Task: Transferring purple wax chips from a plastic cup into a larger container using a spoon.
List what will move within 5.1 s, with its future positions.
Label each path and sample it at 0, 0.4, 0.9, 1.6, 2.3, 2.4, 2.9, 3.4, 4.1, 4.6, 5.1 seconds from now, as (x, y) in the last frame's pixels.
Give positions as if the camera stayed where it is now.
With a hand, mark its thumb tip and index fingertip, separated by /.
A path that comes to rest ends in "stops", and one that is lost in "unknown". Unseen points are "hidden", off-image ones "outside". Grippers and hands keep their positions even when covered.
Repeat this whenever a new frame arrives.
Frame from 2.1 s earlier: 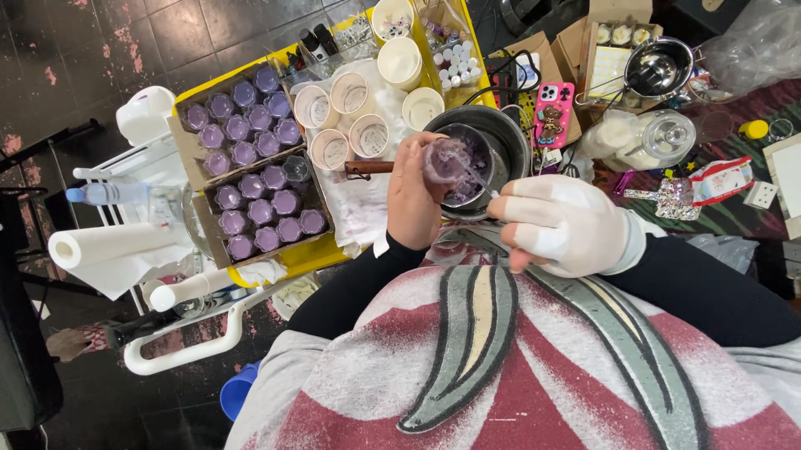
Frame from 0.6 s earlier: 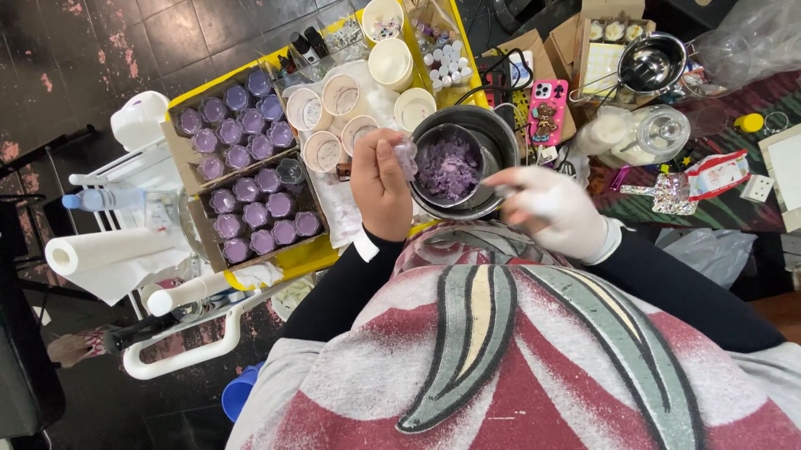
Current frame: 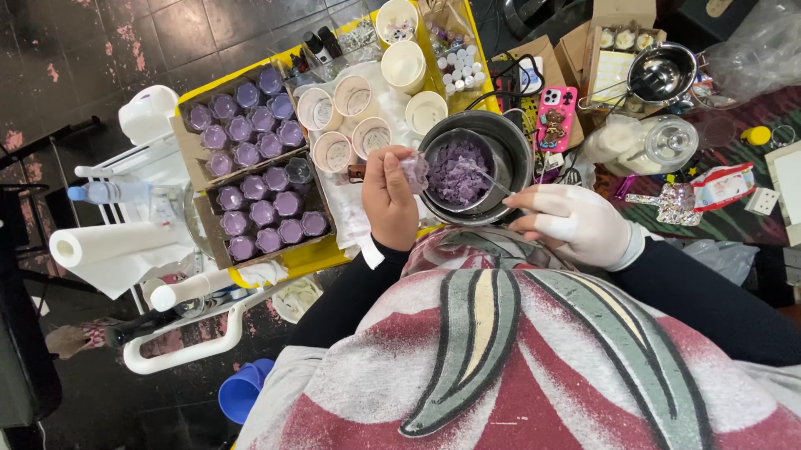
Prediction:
small clear cup with purple wax: (413, 171) (432, 167) (460, 181) (450, 176) (445, 160) (445, 159) (450, 162) (453, 170) (447, 156) (471, 166) (484, 150)
thin metal spoon with white grip: (503, 189) (549, 159) (524, 207) (503, 191) (509, 189) (510, 189) (520, 177) (498, 191) (497, 183) (519, 204) (529, 191)
left hand: (390, 158)/(407, 157) (407, 152)/(428, 149) (440, 141)/(465, 155) (421, 140)/(453, 155) (398, 144)/(435, 140) (395, 147)/(432, 140) (403, 144)/(438, 141) (434, 137)/(445, 137) (409, 112)/(450, 126) (449, 106)/(483, 129) (447, 97)/(493, 123)
right hand: (525, 239)/(517, 224) (657, 166)/(604, 180) (580, 300)/(573, 248) (535, 216)/(538, 215) (556, 209)/(547, 218) (561, 207)/(546, 217) (602, 169)/(563, 191) (525, 264)/(525, 218) (519, 232)/(521, 213) (532, 249)/(542, 232) (534, 232)/(550, 222)

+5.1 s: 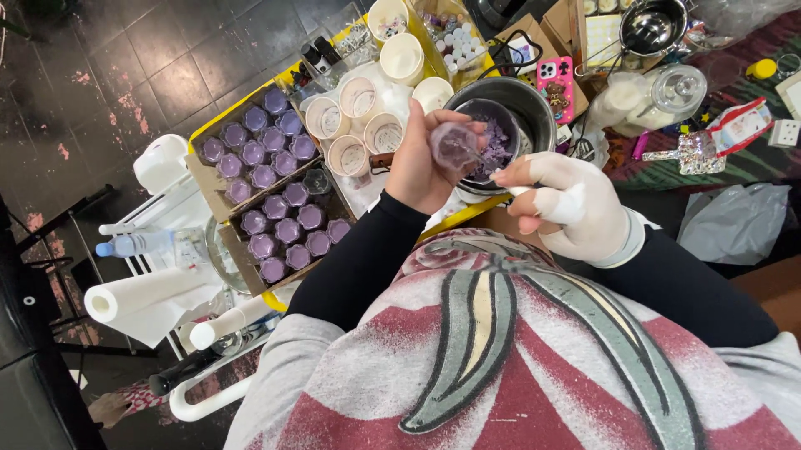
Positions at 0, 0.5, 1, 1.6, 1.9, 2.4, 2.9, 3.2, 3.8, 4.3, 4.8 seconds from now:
small clear cup with purple wax: (454, 146) (457, 147) (443, 150) (440, 153) (438, 148) (430, 139) (444, 144) stops
thin metal spoon with white grip: (497, 180) (503, 175) (484, 165) (479, 173) (487, 171) (503, 167) (484, 154) (482, 172) (485, 166) (489, 172) (488, 183)
left hand: (410, 102)/(458, 119) (415, 102)/(457, 120) (412, 114)/(444, 124) (403, 110)/(432, 128) (395, 106)/(432, 121) (392, 105)/(418, 109) (417, 114)/(440, 116) (414, 115)/(435, 116) (410, 116)/(429, 119) stops
right hand: (509, 218)/(521, 206) (525, 217)/(534, 201) (511, 203)/(513, 191) (502, 180)/(511, 184) (519, 192)/(524, 187) (535, 183)/(538, 182) (503, 173)/(508, 170) (506, 199)/(513, 188) (511, 193)/(513, 185) (521, 198)/(522, 189) (518, 221)/(520, 204)

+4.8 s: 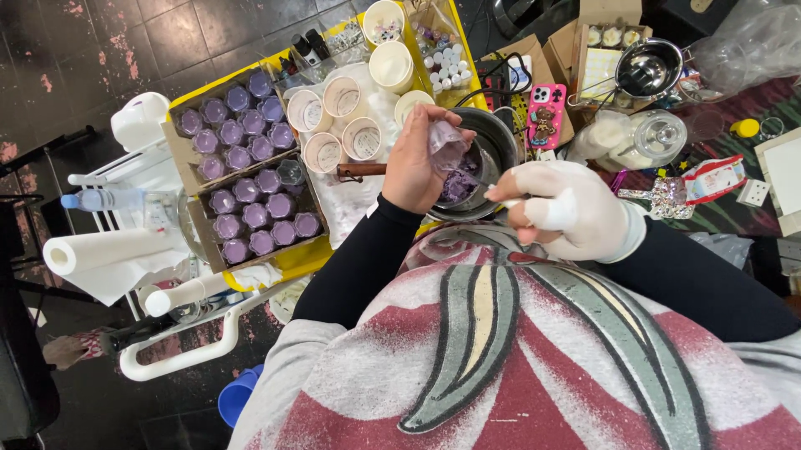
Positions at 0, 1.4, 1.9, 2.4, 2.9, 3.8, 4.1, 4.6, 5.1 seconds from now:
small clear cup with purple wax: (446, 145) (455, 145) (450, 141) (449, 142) (415, 144) (412, 150) stops
thin metal spoon with white grip: (488, 190) (483, 175) (482, 175) (478, 181) (514, 168) (524, 165) (531, 163) (512, 156) (518, 153)
left hand: (416, 109)/(440, 115) (441, 116)/(456, 122) (434, 115)/(448, 122) (432, 116)/(448, 123) (384, 117)/(408, 116) (383, 124)/(404, 122) (382, 124)/(404, 122) (385, 124)/(406, 124) (388, 124)/(409, 125)
right hand: (512, 232)/(517, 216) (507, 214)/(508, 202) (505, 202)/(500, 194) (495, 218)/(502, 204) (542, 174)/(539, 192) (558, 159)/(571, 153) (565, 155)/(578, 148) (541, 150)/(556, 146) (554, 161)/(576, 169)

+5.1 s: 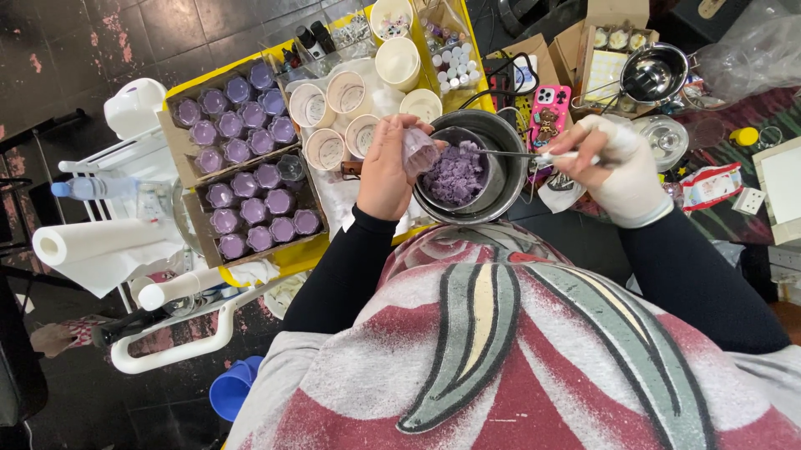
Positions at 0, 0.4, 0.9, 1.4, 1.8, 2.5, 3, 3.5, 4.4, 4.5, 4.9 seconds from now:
small clear cup with purple wax: (419, 151) (421, 150) (419, 151) (418, 150) (417, 149) (417, 149) (418, 149) (419, 148) (446, 152) stops
thin metal spoon with white grip: (523, 155) (504, 198) (501, 200) (522, 173) (528, 170) (538, 169) (542, 170) (565, 150) (492, 170) (492, 169) (489, 184)
left hand: (393, 122)/(413, 123) (394, 122)/(415, 122) (392, 121)/(412, 122) (391, 122)/(410, 123) (389, 121)/(410, 122) (391, 121)/(410, 123) (391, 122)/(412, 123) (391, 120)/(413, 121) (422, 121)/(444, 112) (421, 119)/(447, 111) (414, 116)/(446, 115)
right hand: (558, 164)/(581, 172) (536, 249)/(513, 230) (530, 246)/(510, 231) (544, 168)/(552, 162) (570, 163)/(569, 166) (579, 162)/(581, 164) (588, 162)/(588, 163) (615, 141)/(623, 143) (511, 204)/(516, 187) (509, 211)/(514, 192) (506, 234)/(515, 217)

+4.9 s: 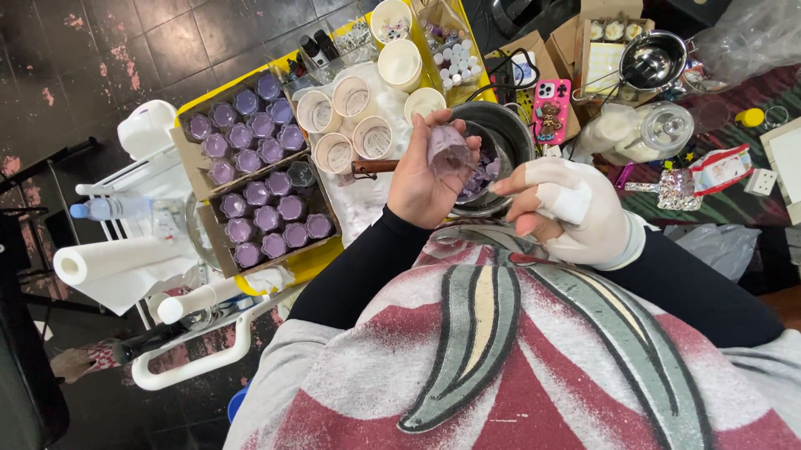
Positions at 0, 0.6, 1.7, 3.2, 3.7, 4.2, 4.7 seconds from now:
small clear cup with purple wax: (448, 150) (457, 152) (466, 147) (436, 143) stops
thin metal spoon with white grip: (488, 183) (496, 191) (493, 175) (464, 181) (460, 179) (460, 182) (470, 177)
left hand: (412, 119)/(444, 117) (418, 120)/(452, 121) (433, 118)/(462, 108) (389, 123)/(434, 118) stops
right hand: (508, 231)/(516, 214) (512, 244)/(526, 225) (504, 231)/(514, 200) (478, 222)/(490, 208) (486, 235)/(489, 218) (485, 227)/(493, 210) (494, 209)/(501, 198)

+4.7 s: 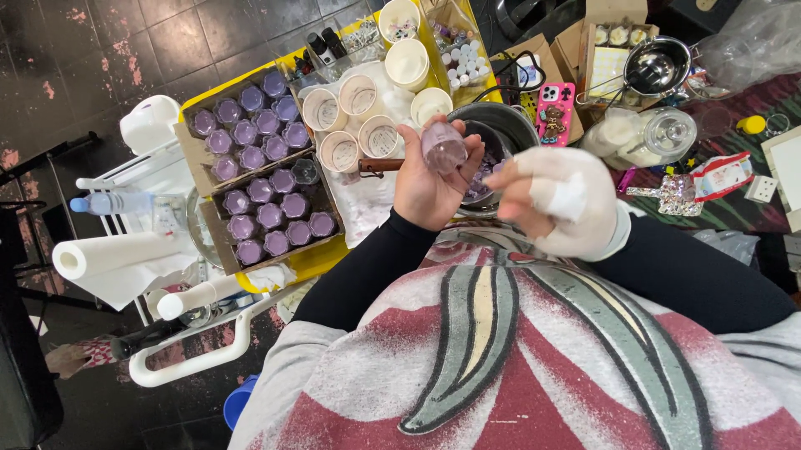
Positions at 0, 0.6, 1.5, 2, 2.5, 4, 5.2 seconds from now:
small clear cup with purple wax: (443, 146) (463, 141) stops
thin metal spoon with white grip: (477, 180) (494, 167) (486, 173) (489, 169) (481, 179) (481, 181) (487, 173)
left hand: (397, 127)/(441, 122) (435, 116)/(462, 104) (418, 118)/(456, 114) (411, 118)/(456, 113) (413, 118)/(455, 125) (427, 113)/(457, 125) (428, 112)/(457, 124)
right hand: (500, 212)/(508, 201) (511, 214)/(513, 191) (507, 216)/(509, 196) (499, 210)/(506, 186) (497, 236)/(507, 209) (501, 234)/(506, 210) (510, 221)/(514, 204)

